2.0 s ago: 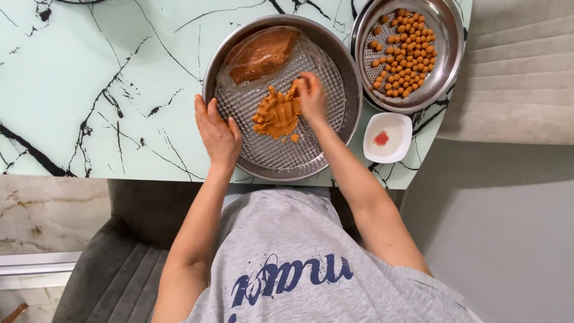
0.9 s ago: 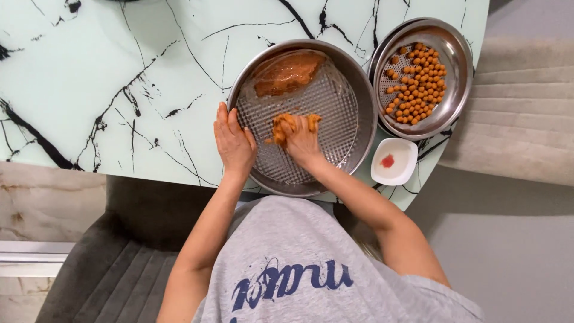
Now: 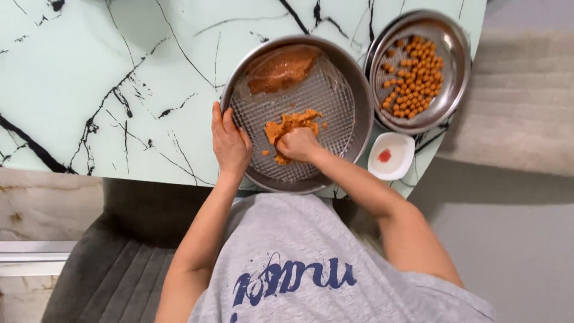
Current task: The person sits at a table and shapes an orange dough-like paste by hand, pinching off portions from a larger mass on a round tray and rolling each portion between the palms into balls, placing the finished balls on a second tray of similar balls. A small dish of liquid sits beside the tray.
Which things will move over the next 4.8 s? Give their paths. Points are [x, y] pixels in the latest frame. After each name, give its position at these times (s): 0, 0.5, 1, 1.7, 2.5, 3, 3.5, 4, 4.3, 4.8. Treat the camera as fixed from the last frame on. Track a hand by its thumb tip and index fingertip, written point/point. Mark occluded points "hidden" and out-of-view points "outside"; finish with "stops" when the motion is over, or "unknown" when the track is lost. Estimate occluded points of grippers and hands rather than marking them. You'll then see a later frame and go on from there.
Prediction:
orange dough lump: [289, 131] [292, 132] [288, 139] [288, 142] [285, 124] [311, 116] [304, 127] [292, 122] [291, 132] [287, 128]
left hand: [237, 129]/[227, 108] [239, 131]/[229, 110] [236, 133]/[226, 112] [238, 131]/[230, 111] [285, 132]/[267, 116] [306, 117]/[307, 94] [317, 125]/[319, 118] [275, 97]/[291, 96] [283, 107]/[296, 113] [276, 101]/[300, 113]
right hand: [280, 143]/[291, 147] [276, 155]/[287, 159] [297, 145]/[309, 150] [293, 129]/[305, 130] [285, 128]/[277, 113] [327, 103]/[307, 96] [308, 114]/[296, 109] [307, 114]/[294, 115] [301, 108]/[295, 122] [323, 106]/[308, 115]

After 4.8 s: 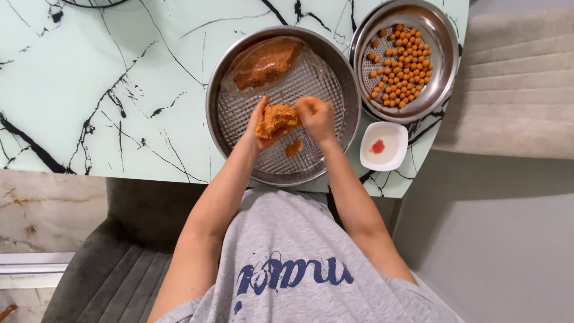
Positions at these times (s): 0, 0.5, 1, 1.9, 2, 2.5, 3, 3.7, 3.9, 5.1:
orange dough lump: [276, 122] [285, 120] [263, 104] [254, 112] [255, 114] [267, 116] [281, 126] [292, 125] [293, 129] [297, 129]
left hand: [264, 96]/[288, 107] [264, 101]/[289, 105] [282, 96]/[266, 93] [264, 100]/[255, 101] [266, 103]/[256, 104] [260, 112]/[257, 98] [290, 128]/[289, 108] [301, 127]/[301, 113] [300, 129]/[303, 120] [301, 125]/[306, 118]
right hand: [307, 96]/[295, 108] [285, 107]/[286, 100] [285, 127]/[285, 124] [290, 161]/[298, 142] [290, 136]/[294, 136] [269, 111]/[272, 94] [291, 103]/[272, 101] [299, 100]/[283, 100] [299, 107]/[289, 110] [310, 108]/[294, 106]

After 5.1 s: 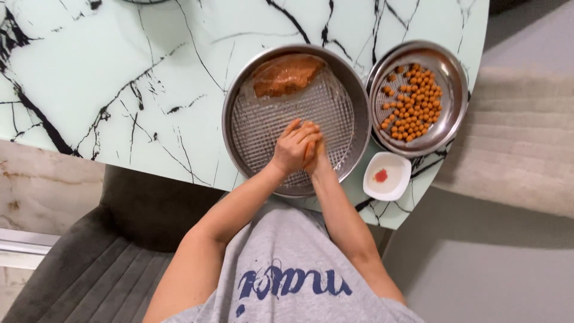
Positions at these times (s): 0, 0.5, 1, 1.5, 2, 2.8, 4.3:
orange dough lump: [307, 143] [283, 136] [301, 133] [300, 133] [301, 140] [306, 133] [308, 136]
left hand: [313, 139]/[319, 133] [247, 100]/[234, 81] [256, 106]/[247, 90] [296, 120]/[296, 103] [302, 133]/[304, 113] [310, 125]/[313, 106] [258, 117]/[259, 105]
right hand: [320, 123]/[305, 119] [273, 130]/[276, 121] [290, 124]/[297, 118] [311, 113]/[293, 110] [323, 118]/[295, 118] [321, 113]/[310, 118] [292, 132]/[300, 121]

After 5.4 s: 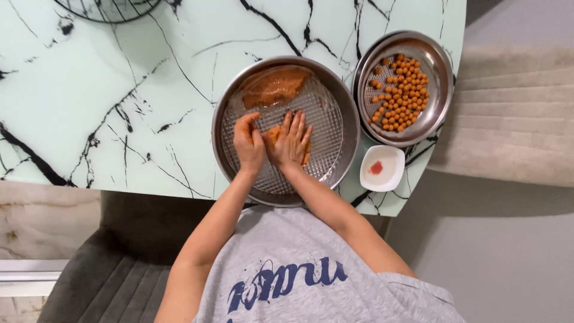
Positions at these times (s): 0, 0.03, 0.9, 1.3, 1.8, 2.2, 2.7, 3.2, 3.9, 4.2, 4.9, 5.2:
orange dough lump: [286, 142] [286, 141] [304, 135] [297, 115] [294, 133] [302, 123] [302, 118] [293, 119] [301, 129] [289, 127] [284, 138] [285, 140]
left hand: [252, 129]/[256, 115] [253, 128]/[257, 115] [310, 137]/[303, 114] [287, 131]/[276, 117] [291, 127]/[288, 112] [283, 118]/[281, 111] [295, 115]/[297, 108] [242, 118]/[245, 111] [244, 122]/[245, 120] [242, 120]/[245, 116] [294, 134]/[293, 131] [303, 154]/[303, 147]
right hand: [265, 131]/[292, 109] [266, 131]/[292, 109] [317, 127]/[309, 111] [322, 96]/[317, 88] [303, 124]/[293, 119] [320, 110]/[309, 111] [307, 108]/[309, 97] [269, 123]/[291, 103] [295, 121]/[298, 108] [280, 124]/[279, 109] [285, 113]/[272, 122] [282, 122]/[272, 132]

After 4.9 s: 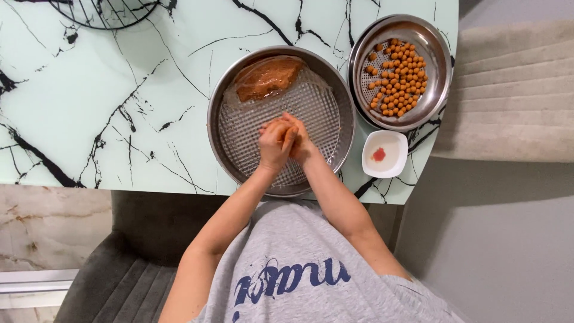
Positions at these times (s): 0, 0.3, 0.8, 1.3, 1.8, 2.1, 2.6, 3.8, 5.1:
orange dough lump: [284, 135] [285, 137] [292, 132] [295, 131] [294, 133] [290, 133] [290, 139] stops
left hand: [294, 131]/[293, 128] [303, 150]/[303, 143] [294, 125]/[294, 111] [285, 116]/[292, 115] [308, 135]/[306, 117] [298, 119]/[301, 120] [301, 134]/[304, 127] [308, 135]/[309, 124] [297, 137]/[300, 129]
right hand: [285, 110]/[272, 120] [282, 119]/[273, 130] [291, 112]/[281, 117] [299, 107]/[279, 111] [303, 115]/[287, 121] [304, 115]/[286, 120] [294, 119]/[282, 123] [297, 117]/[288, 119] [301, 112]/[287, 120]

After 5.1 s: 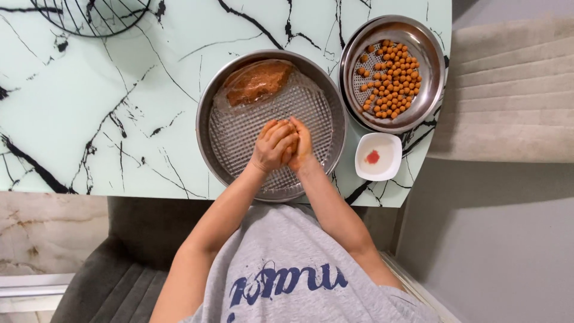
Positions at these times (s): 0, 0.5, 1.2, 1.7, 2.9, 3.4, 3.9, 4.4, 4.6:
orange dough lump: [285, 140] [291, 138] [296, 134] [289, 130] [296, 143] [294, 142] [294, 137] [278, 150] [253, 136]
small orange dough piece: hidden hidden hidden hidden hidden hidden hidden [308, 143] [321, 142]
left hand: [293, 140]/[295, 132] [295, 137]/[293, 118] [295, 140]/[302, 125] [272, 124]/[275, 100] [295, 135]/[294, 137] [291, 142]/[285, 135] [293, 142]/[294, 129] [281, 137]/[288, 142] [252, 126]/[262, 127]
right hand: [298, 115]/[284, 123] [312, 106]/[282, 117] [325, 116]/[293, 124] [325, 105]/[293, 112] [324, 111]/[309, 126] [338, 103]/[313, 119] [331, 107]/[310, 117] [296, 153]/[297, 140] [321, 131]/[313, 124]

